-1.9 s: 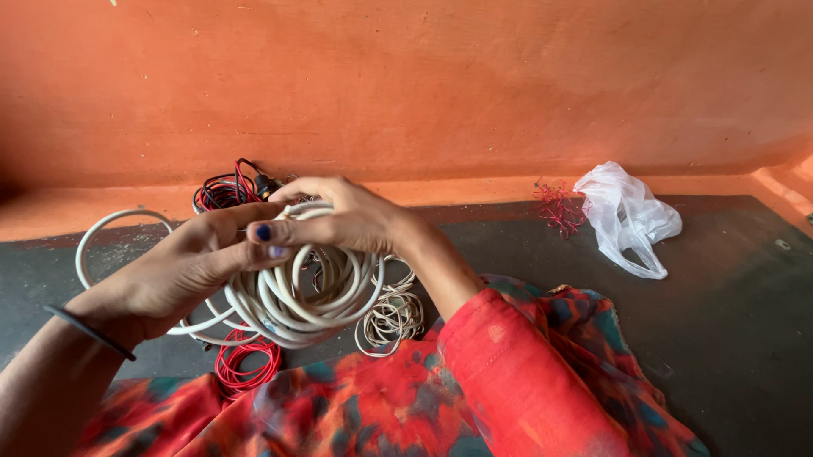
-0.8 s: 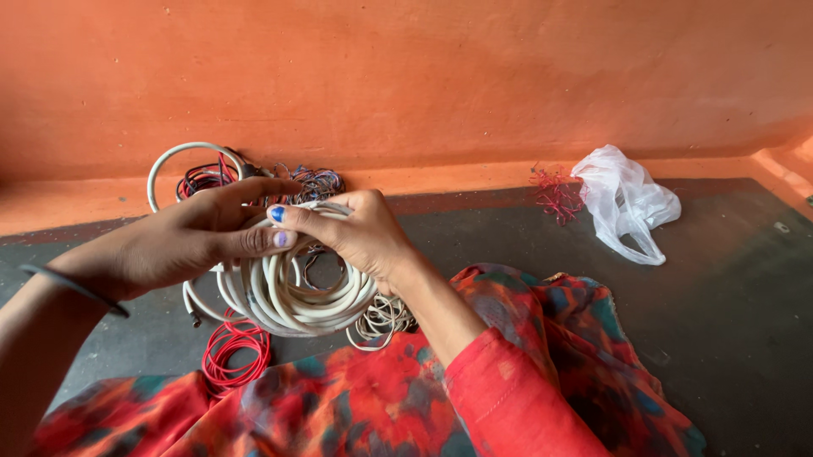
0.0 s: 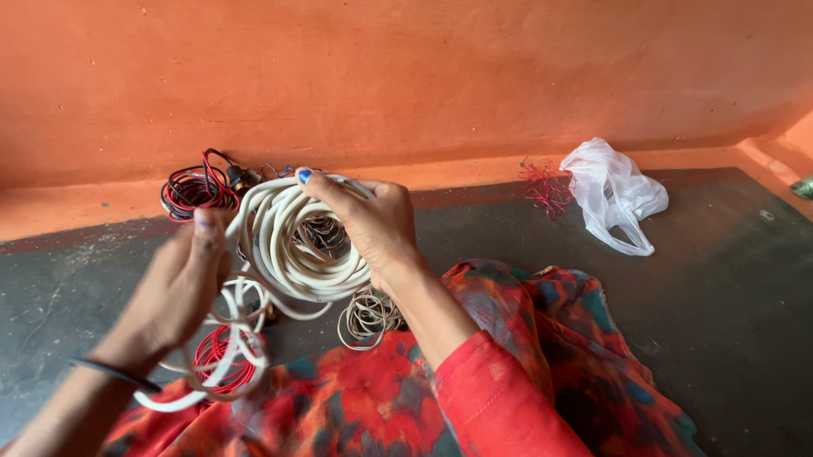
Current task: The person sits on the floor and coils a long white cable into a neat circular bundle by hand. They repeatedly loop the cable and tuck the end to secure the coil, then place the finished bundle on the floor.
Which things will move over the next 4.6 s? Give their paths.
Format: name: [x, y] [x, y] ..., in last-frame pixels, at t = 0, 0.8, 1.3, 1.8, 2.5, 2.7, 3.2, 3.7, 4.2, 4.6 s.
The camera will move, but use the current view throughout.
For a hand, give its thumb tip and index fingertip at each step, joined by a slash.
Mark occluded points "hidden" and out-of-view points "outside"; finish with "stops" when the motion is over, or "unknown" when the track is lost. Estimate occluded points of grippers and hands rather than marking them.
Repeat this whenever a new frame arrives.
long white cable coil: [305, 241] [289, 245] [294, 262] [294, 289] [287, 303] [308, 294] [312, 268] [348, 232] [344, 220] [287, 228]
left hand: [211, 218]/[226, 255] [273, 245]/[269, 246] [273, 247]/[253, 236] [272, 274]/[254, 249] [263, 294]/[271, 222] [123, 256]/[250, 233] [226, 227]/[291, 249] [201, 239]/[204, 226] [112, 304]/[90, 317] [100, 198]/[117, 209]
right hand: [306, 179]/[309, 191] [294, 190]/[297, 201] [253, 254]/[274, 153] [242, 315]/[252, 228] [287, 291]/[262, 218] [301, 281]/[262, 227] [298, 237]/[270, 199] [344, 198]/[318, 149] [334, 179]/[322, 136] [296, 198]/[275, 155]

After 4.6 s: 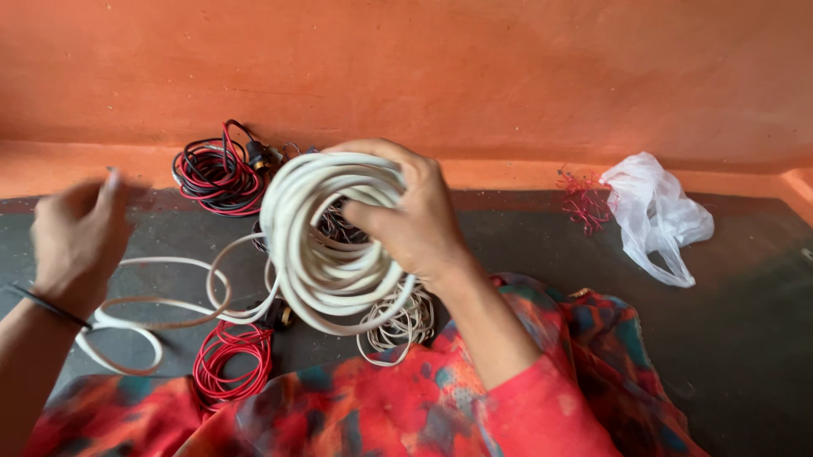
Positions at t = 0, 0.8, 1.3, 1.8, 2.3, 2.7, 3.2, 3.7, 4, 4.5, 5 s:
long white cable coil: [337, 241] [373, 282] [351, 284] [360, 291] [332, 285] [328, 273] [328, 313] [326, 333] [325, 328] [332, 310] [372, 254]
left hand: [122, 178]/[138, 190] [230, 200]/[253, 174] [261, 261]/[271, 216] [248, 243]/[338, 260] [322, 281]/[327, 263] [294, 262]/[302, 238] [301, 297]/[304, 243] [309, 308]/[318, 248] [307, 306]/[298, 241] [246, 254]/[264, 272] [254, 228]/[257, 225]
right hand: [350, 208]/[331, 158] [362, 239]/[354, 202] [360, 243]/[347, 199] [375, 257]/[367, 221] [351, 249]/[351, 208] [317, 283]/[355, 198] [278, 343]/[287, 225] [281, 337]/[299, 248] [292, 321]/[302, 231] [326, 306]/[315, 230] [371, 247]/[377, 166]

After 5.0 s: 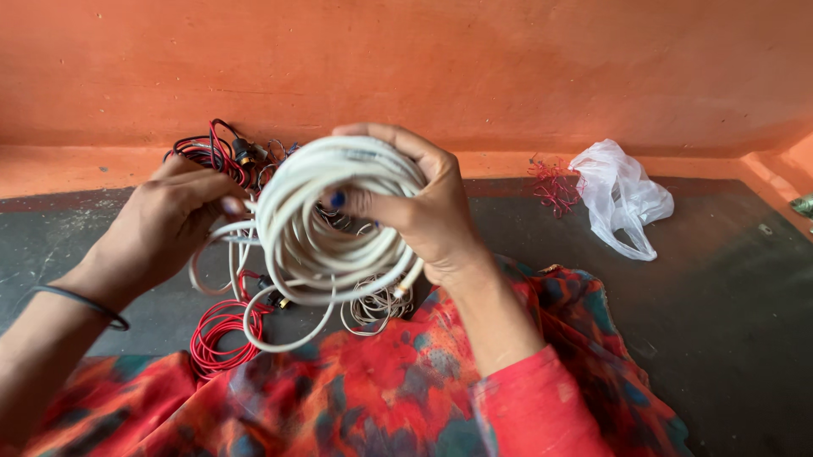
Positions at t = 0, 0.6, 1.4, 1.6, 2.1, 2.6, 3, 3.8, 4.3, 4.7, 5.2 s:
long white cable coil: [340, 221] [363, 190] [345, 247] [380, 265] [363, 291] [332, 284] [322, 255] [325, 294] [335, 286] [325, 281] [303, 330]
left hand: [234, 204]/[236, 202] [218, 220]/[222, 178] [158, 200]/[157, 223] [149, 233]/[123, 247] [168, 297]/[169, 286] [97, 213]/[126, 221] [241, 233]/[246, 243] [259, 247]/[293, 242] [326, 286]/[305, 244] [308, 283]/[316, 256] [286, 312]/[285, 274]
right hand: [332, 202]/[337, 136] [397, 143]/[397, 157] [344, 218]/[346, 178] [367, 253]/[359, 183] [359, 284]/[355, 208] [308, 281]/[314, 221] [294, 246]/[311, 194] [336, 256]/[353, 236] [351, 257]/[367, 226] [339, 264]/[358, 221] [246, 334]/[306, 226]

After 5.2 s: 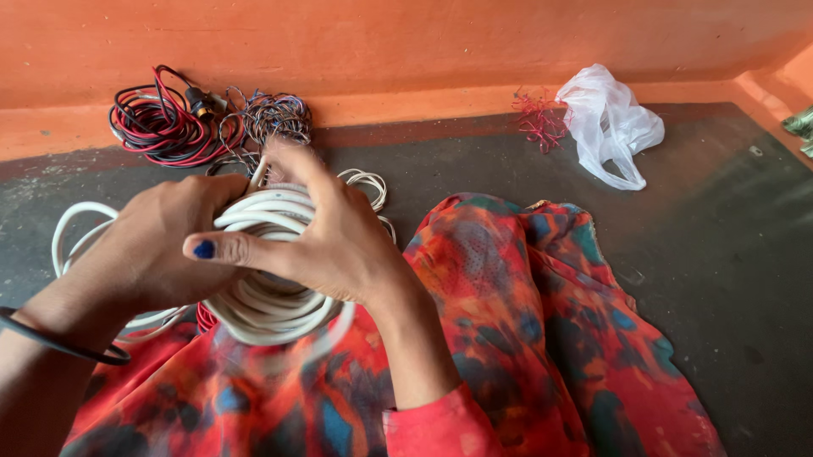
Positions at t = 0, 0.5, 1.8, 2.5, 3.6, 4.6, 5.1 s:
long white cable coil: [273, 264] [272, 270] [308, 250] [308, 238] [320, 232] [376, 220] [311, 237]
left hand: [255, 250]/[252, 212] [258, 251]/[268, 208] [231, 120]/[254, 138] [282, 160]/[271, 115] [230, 159]/[248, 135] [104, 278]/[98, 272] [178, 160]/[196, 158]
right hand: [194, 260]/[264, 153] [225, 236]/[290, 171] [292, 230]/[318, 107] [269, 251]/[304, 106] [313, 200]/[324, 154] [430, 145]/[403, 109] [312, 193]/[313, 143]

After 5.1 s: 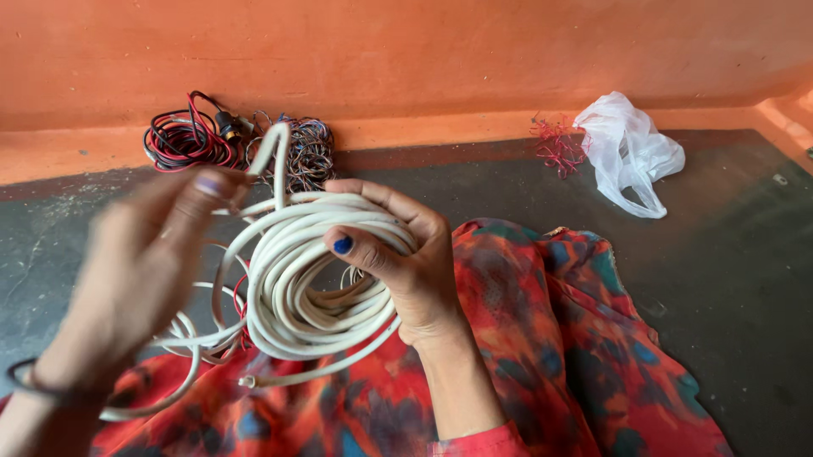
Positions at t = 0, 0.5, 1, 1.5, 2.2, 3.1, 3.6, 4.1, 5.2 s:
long white cable coil: [330, 275] [329, 287] [301, 303] [330, 269] [319, 258] [276, 282] [247, 242] [278, 248] [275, 331]
left hand: [206, 198]/[222, 194] [199, 193]/[216, 193] [210, 144]/[214, 139] [218, 197]/[213, 184] [205, 222]/[283, 218] [246, 264]/[267, 263] [224, 234]/[240, 244] [255, 238]/[240, 236] [279, 311]/[285, 220]
right hand: [336, 241]/[337, 187] [322, 270]/[325, 203] [291, 304]/[294, 193] [320, 255]/[339, 197] [350, 204]/[355, 189] [387, 166]/[352, 178] [336, 209]/[293, 206] [290, 241]/[293, 218] [263, 326]/[278, 258]

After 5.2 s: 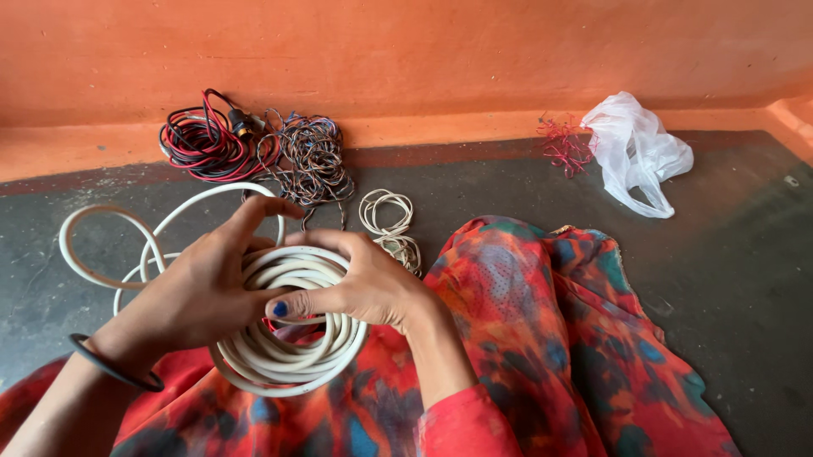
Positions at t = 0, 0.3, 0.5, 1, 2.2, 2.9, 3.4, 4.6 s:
long white cable coil: [288, 320] [303, 314] [303, 294] [332, 252] [360, 251] [312, 232] [320, 153] [265, 94]
left hand: [293, 300]/[298, 211] [270, 301]/[309, 204] [218, 184]/[267, 181] [286, 285]/[292, 251] [220, 224]/[241, 210] [120, 110]/[92, 112] [95, 207]/[74, 225] [187, 46]/[245, 89]
right hand: [278, 314]/[290, 249] [298, 294]/[305, 228] [313, 276]/[315, 209] [339, 238]/[346, 204] [362, 241]/[361, 196] [297, 206]/[295, 142] [285, 95]/[285, 51] [265, 49]/[265, 19]

